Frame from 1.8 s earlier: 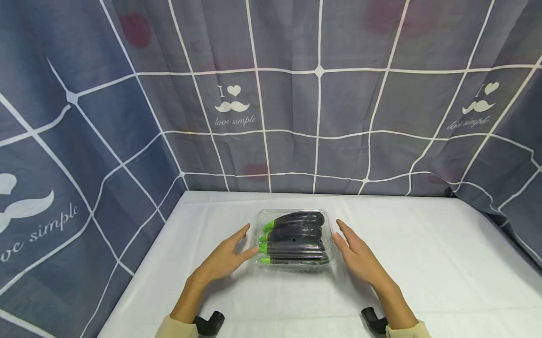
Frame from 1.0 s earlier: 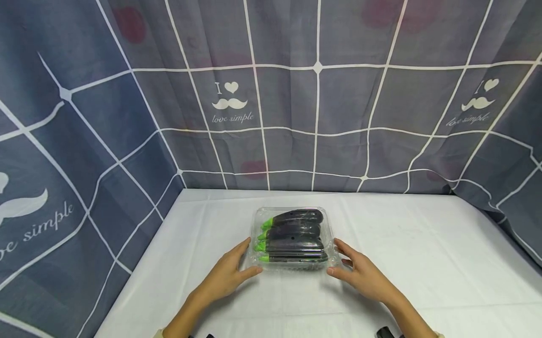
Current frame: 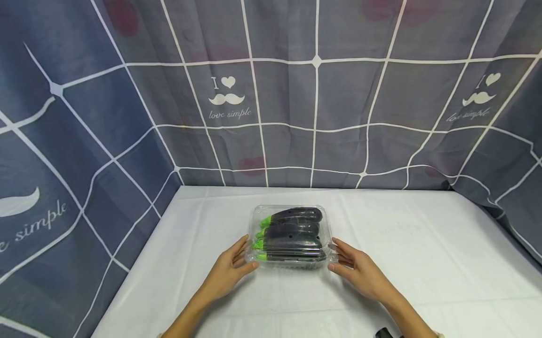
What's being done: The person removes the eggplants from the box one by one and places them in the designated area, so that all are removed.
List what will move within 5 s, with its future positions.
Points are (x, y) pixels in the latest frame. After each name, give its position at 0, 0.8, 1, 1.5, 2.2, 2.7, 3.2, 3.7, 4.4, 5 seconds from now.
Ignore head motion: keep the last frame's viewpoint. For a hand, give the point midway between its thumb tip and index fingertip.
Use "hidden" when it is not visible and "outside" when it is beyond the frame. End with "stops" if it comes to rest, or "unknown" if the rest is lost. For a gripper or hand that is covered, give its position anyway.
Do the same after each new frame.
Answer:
right hand: (329, 253) (329, 251) (329, 251) (331, 251) (331, 251) (332, 251) (332, 251) (333, 236) (290, 235) (275, 242)

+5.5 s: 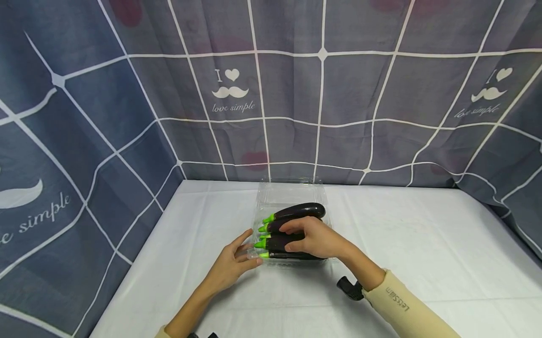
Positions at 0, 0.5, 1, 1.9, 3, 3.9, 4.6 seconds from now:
dark purple eggplant: (296, 210) (296, 210) (294, 210) (293, 210) (295, 201) (310, 202) (317, 205)
right hand: (280, 242) (281, 242) (298, 222) (293, 208) (295, 200) (305, 202) (313, 204)

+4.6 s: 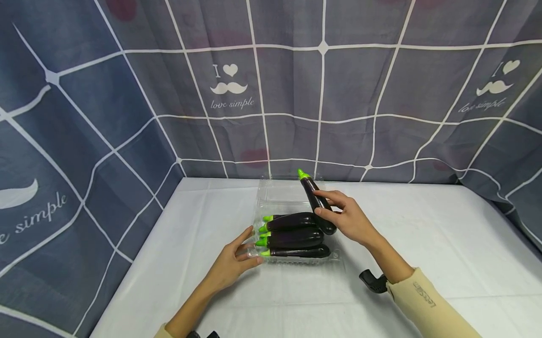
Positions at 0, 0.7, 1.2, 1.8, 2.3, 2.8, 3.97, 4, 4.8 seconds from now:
dark purple eggplant: (318, 203) (335, 205) (351, 211) (357, 224) (355, 231) (354, 229) (352, 229) (352, 229) (336, 234)
right hand: (313, 202) (331, 204) (349, 210) (354, 223) (353, 229) stops

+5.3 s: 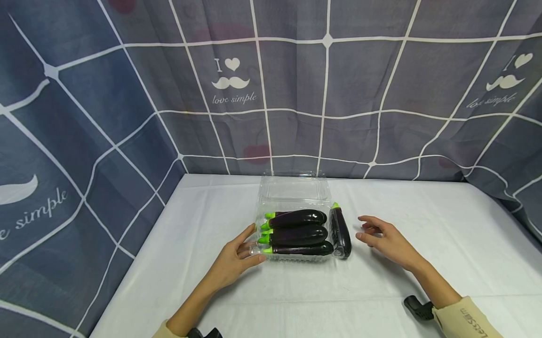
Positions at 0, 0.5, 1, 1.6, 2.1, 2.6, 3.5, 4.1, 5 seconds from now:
right hand: (358, 227) (356, 225) (350, 220) (333, 213) (316, 210) (291, 210) (290, 214) stops

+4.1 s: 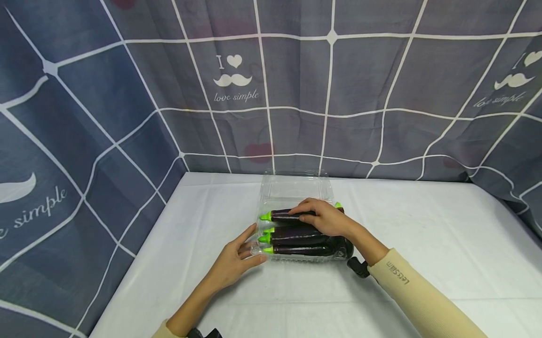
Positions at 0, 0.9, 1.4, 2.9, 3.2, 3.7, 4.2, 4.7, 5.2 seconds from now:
dark purple eggplant: (293, 216) (293, 215) (293, 214) (300, 206) (306, 200) (315, 200) (331, 203) (356, 210) (366, 224)
right hand: (293, 217) (292, 218) (294, 216) (301, 210) (306, 204) (315, 203) (328, 202) (353, 207) (361, 219)

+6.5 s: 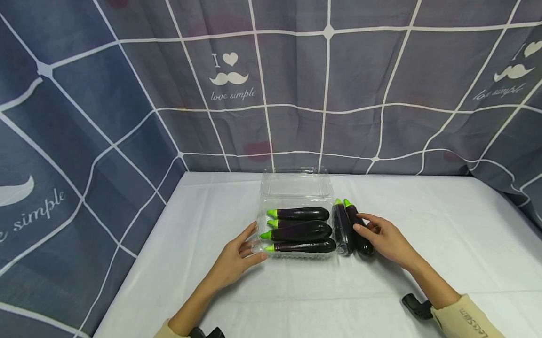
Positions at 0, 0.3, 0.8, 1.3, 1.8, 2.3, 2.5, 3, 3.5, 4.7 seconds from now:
right hand: (355, 222) (355, 222) (357, 223) (357, 222) (359, 222) (361, 216) (355, 214) (334, 216) (304, 213) (288, 228)

